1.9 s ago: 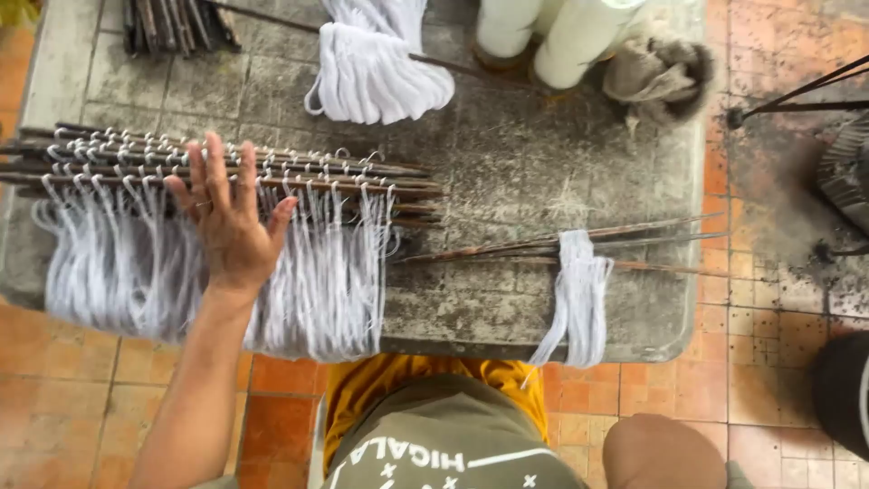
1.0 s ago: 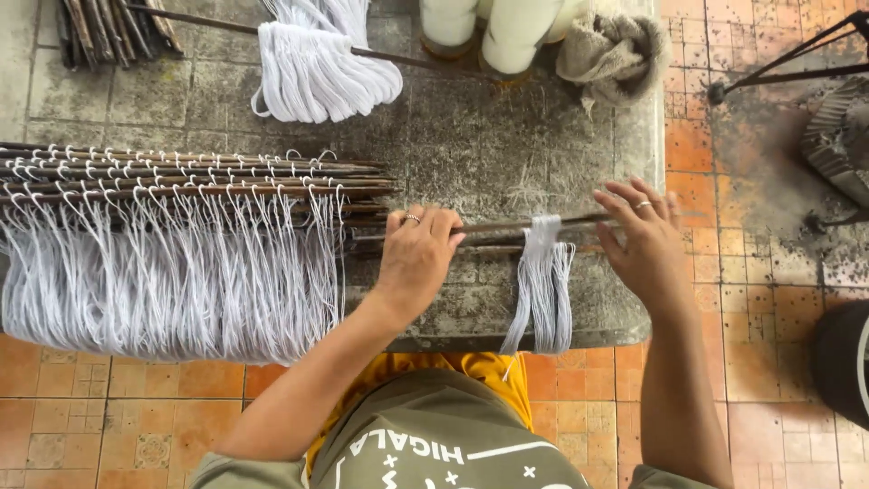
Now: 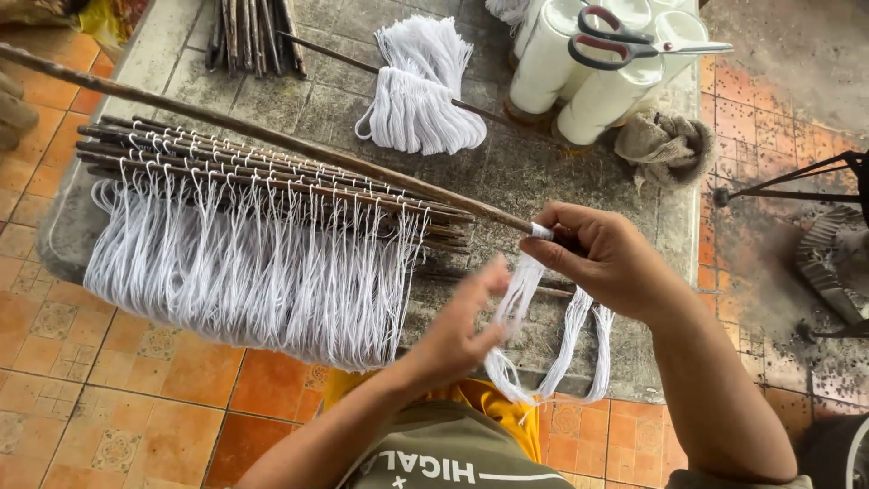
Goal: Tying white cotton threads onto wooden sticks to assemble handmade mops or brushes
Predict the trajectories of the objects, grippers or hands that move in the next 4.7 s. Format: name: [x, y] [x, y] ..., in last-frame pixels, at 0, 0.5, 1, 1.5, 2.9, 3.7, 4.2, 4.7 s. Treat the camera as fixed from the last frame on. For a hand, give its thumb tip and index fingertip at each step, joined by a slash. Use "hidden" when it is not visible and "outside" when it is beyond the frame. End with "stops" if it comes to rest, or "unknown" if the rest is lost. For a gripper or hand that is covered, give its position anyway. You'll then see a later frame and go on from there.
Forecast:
long wooden stick: [292, 145] [297, 158] [316, 183] [327, 174] [343, 182] [375, 209] [438, 221] [477, 235]
small bunch of white cotton threads: [509, 310] [496, 309] [498, 309] [484, 313] [481, 309] [466, 304] [446, 330] [438, 326]
left hand: [507, 322]/[513, 282] [495, 258]/[502, 256] [506, 261]/[503, 262] [498, 261]/[498, 255] [458, 246]/[464, 242] [424, 249]/[430, 243] [378, 239]/[386, 256] [279, 212]/[293, 202]
right hand: [531, 249]/[530, 252] [527, 261]/[525, 257] [538, 269]/[534, 262] [527, 272]/[517, 250] [508, 264]/[506, 263] [545, 284]/[544, 273] [581, 299]/[577, 288] [617, 311]/[615, 299]

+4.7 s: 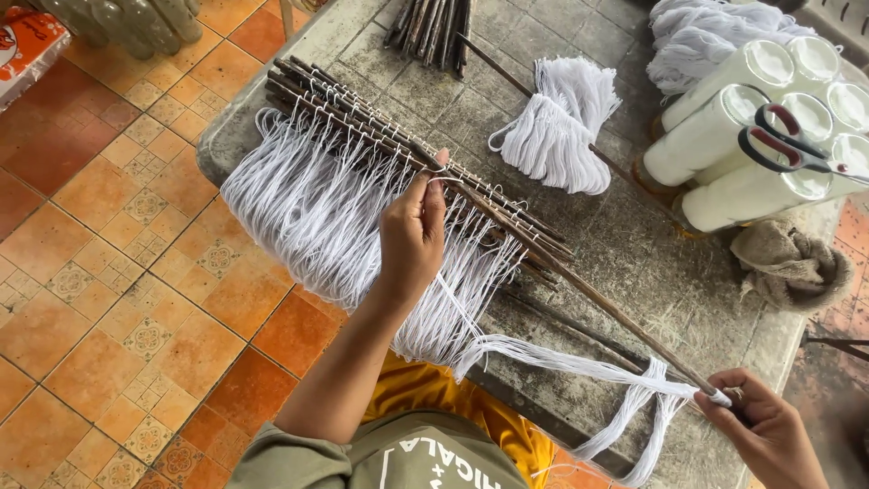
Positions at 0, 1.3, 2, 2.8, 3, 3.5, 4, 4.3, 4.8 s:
long wooden stick: [573, 278] [589, 187] [562, 228] [521, 201] [537, 205] [548, 233] [516, 182] [528, 196] [538, 219]
small bunch of white cotton threads: [523, 350] [537, 269] [572, 348] [510, 299] [550, 354] [534, 347] [507, 311] [519, 300] [517, 333]
left hand: [437, 193]/[447, 188] [666, 401]/[673, 373] [527, 210]/[536, 209] [643, 349]/[649, 342] [572, 267]/[590, 276] [465, 185]/[477, 169] [648, 366]/[653, 346] [631, 338]/[635, 336] [473, 189]/[482, 186]
right hand: [701, 408]/[701, 395] [722, 363]/[707, 360] [699, 381]/[691, 380] [661, 355]/[655, 361] [670, 367]/[665, 373] [675, 381]/[666, 381] [661, 358]/[657, 361] [664, 358]/[660, 359] [662, 371]/[663, 379]

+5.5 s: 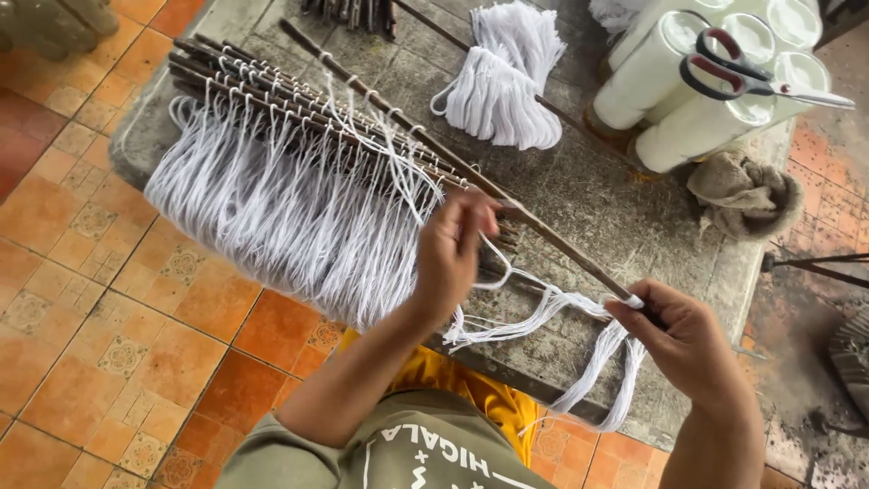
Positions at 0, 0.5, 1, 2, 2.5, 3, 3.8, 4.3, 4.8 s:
long wooden stick: [471, 174] [468, 173] [469, 180] [465, 158] [476, 178] [481, 182] [471, 177] [440, 162] [456, 172]
small bunch of white cotton threads: [468, 292] [463, 284] [441, 239] [443, 239] [457, 272] [461, 264] [420, 225] [419, 232] [397, 215]
left hand: [478, 214]/[491, 215] [491, 229]/[493, 224] [500, 236]/[511, 238] [528, 252]/[540, 257] [455, 219]/[454, 211] [432, 206]/[439, 190] [475, 217]/[487, 209] [588, 306]/[589, 290] [458, 208]/[475, 208]
right hand: [612, 318]/[609, 321] [613, 319]/[612, 324] [609, 320]/[608, 325] [612, 314]/[612, 320] [610, 316]/[608, 320] [610, 316]/[610, 313] [617, 323]/[617, 304] [608, 308]/[608, 297] [610, 309]/[609, 300]

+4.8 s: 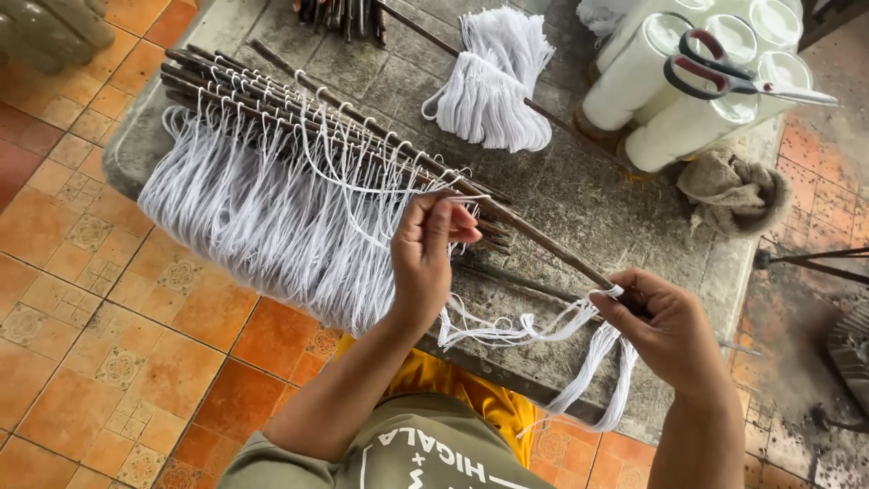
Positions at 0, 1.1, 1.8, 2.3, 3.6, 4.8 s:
long wooden stick: [445, 174] [454, 180] [436, 175] [419, 168] [448, 140] [405, 158]
small bunch of white cotton threads: [387, 217] [400, 225] [397, 236] [397, 229] [421, 207] [414, 223]
left hand: [446, 210]/[463, 209] [466, 231]/[476, 235] [506, 253]/[505, 264] [518, 282]/[516, 279] [514, 268]/[520, 250] [551, 300]/[560, 301]
right hand: [600, 307]/[598, 298] [588, 302]/[588, 292] [573, 309]/[578, 301] [569, 300]/[571, 294] [591, 278]/[588, 260] [561, 286]/[560, 272]

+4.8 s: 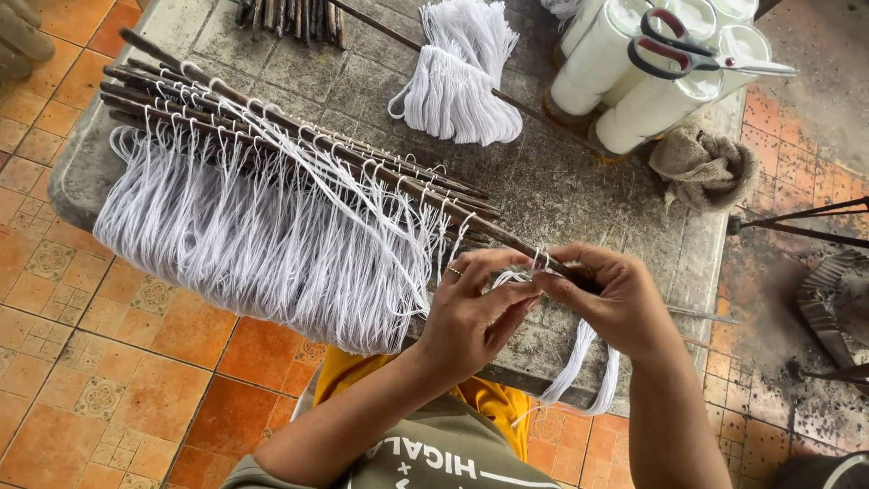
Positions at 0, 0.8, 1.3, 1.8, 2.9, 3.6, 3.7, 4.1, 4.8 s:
long wooden stick: [364, 164] [374, 138] [392, 182] [399, 142] [387, 146] [379, 201] [379, 200] [377, 199] [474, 103]
small bunch of white cotton threads: [380, 231] [387, 219] [391, 221] [392, 217] [384, 214] [379, 222] [380, 221] [380, 228] [439, 217]
left hand: [527, 297]/[536, 297] [517, 285]/[520, 276] [523, 283]/[535, 270] [514, 302]/[527, 292] [512, 282]/[515, 261] [496, 270]/[506, 276] [498, 270]/[507, 281] [468, 258]/[484, 266] [485, 379]/[471, 399]
right hand: [536, 282]/[534, 267] [523, 297]/[531, 272] [552, 268]/[532, 249] [558, 271]/[560, 241] [547, 272]/[547, 266] [527, 279]/[526, 276] [529, 279]/[529, 273] [533, 287]/[535, 279] [723, 241]/[698, 250]

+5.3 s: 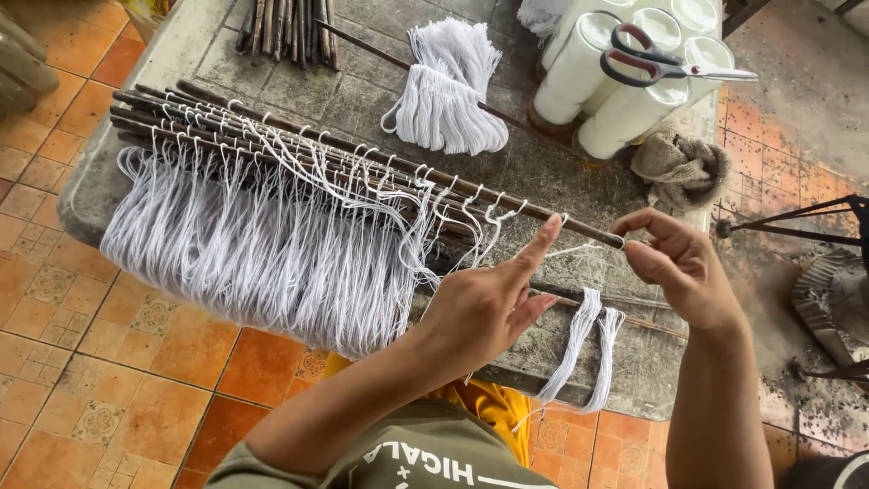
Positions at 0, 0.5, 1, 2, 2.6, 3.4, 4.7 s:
long wooden stick: [405, 167] [394, 177] [399, 182] [422, 192] [441, 206] [434, 202] [309, 176]
small bunch of white cotton threads: [414, 217] [402, 217] [407, 220] [428, 235] [424, 247] [419, 245] [300, 230]
left hand: [553, 308]/[552, 233] [521, 281]/[504, 214] [507, 285]/[497, 223] [418, 243]/[392, 198] [366, 246]/[324, 200] [279, 256]/[245, 232] [345, 239]/[329, 191]
right hand: [630, 253]/[612, 243] [600, 254]/[602, 263] [597, 257]/[599, 268] [610, 268]/[610, 279] [649, 280]/[641, 268] [649, 279]/[639, 266] [492, 224]/[490, 243]

